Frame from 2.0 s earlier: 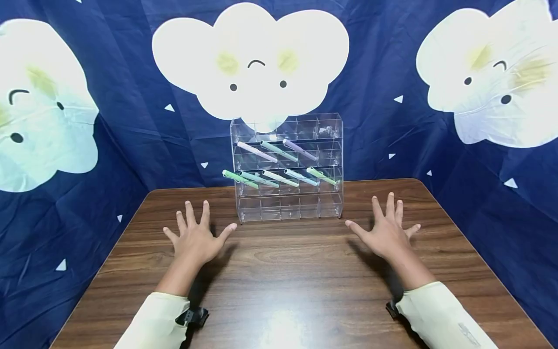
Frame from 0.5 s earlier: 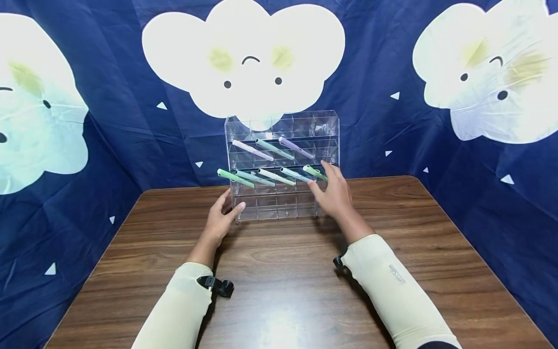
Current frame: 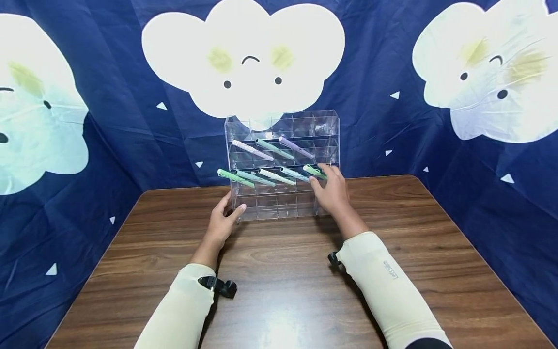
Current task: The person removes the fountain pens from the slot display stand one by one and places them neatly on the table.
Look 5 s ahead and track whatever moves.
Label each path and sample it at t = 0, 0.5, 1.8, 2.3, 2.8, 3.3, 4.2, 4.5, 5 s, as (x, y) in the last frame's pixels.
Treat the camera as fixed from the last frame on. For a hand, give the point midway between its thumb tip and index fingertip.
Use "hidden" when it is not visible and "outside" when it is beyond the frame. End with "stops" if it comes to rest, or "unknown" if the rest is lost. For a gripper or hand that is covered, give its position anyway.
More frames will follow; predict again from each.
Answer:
light green fountain pen: (316, 173) (316, 172) (323, 164) (313, 160) (299, 173) (287, 210) (267, 238) (262, 242) (255, 250)
right hand: (306, 170) (305, 170) (310, 159) (300, 157) (284, 173) (268, 191) (254, 221) (248, 225) (242, 234)

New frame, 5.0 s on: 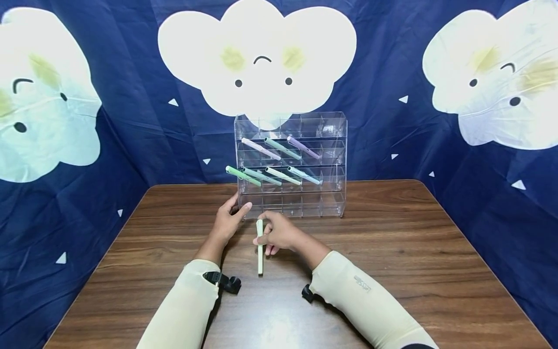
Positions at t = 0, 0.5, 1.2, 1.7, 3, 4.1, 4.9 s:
right hand: (247, 232) (247, 237) (246, 238) (247, 236) (277, 203) (295, 173) (290, 175)

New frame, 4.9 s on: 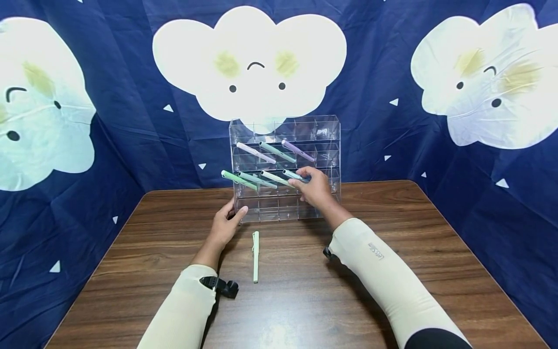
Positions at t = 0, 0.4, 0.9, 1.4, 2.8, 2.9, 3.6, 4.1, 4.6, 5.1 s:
light blue fountain pen: (299, 178) (300, 178) (301, 174) (300, 167) (294, 186) (294, 189) (287, 208) (281, 219) (271, 241) (268, 250)
right hand: (285, 178) (285, 177) (290, 172) (291, 165) (281, 177) (281, 176) (274, 190) (270, 204) (260, 226) (257, 236)

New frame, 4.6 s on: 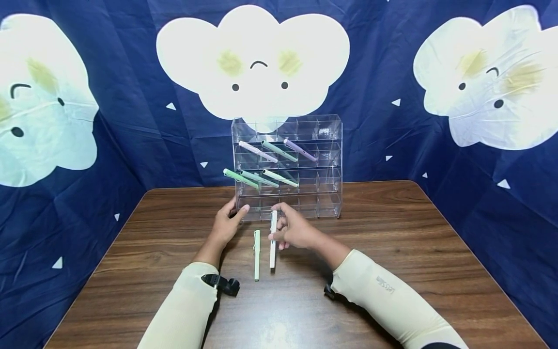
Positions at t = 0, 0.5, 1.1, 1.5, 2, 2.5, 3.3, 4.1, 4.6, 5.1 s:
light blue fountain pen: (273, 239) (270, 248) (268, 252) stops
right hand: (261, 224) (259, 235) (256, 237) (255, 238) (255, 241) (255, 240) (257, 229) (265, 190) (268, 176) (266, 176)

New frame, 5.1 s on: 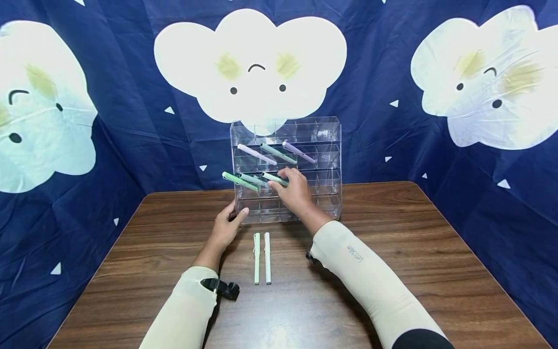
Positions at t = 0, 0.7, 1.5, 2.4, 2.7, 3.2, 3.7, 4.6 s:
pale mint fountain pen: (279, 180) (280, 180) (280, 171) (270, 179) (273, 196) (276, 220) (276, 239) (276, 252)
right hand: (266, 179) (266, 180) (269, 170) (260, 171) (266, 176) (265, 204) (265, 225) (265, 240)

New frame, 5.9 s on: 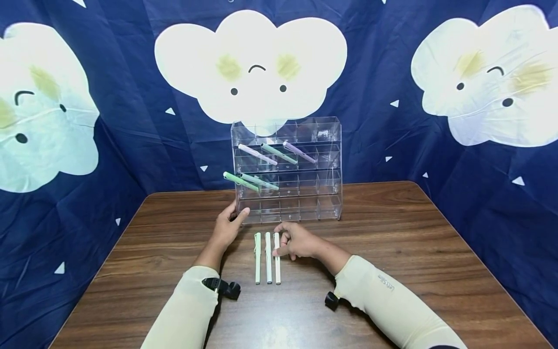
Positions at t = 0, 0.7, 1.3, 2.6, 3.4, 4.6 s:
gray-teal fountain pen: (260, 181) (260, 181) (260, 181) (258, 182) (258, 182) (265, 164)
right hand: (266, 245) (265, 237) (262, 219) (246, 179) (243, 179) (253, 159)

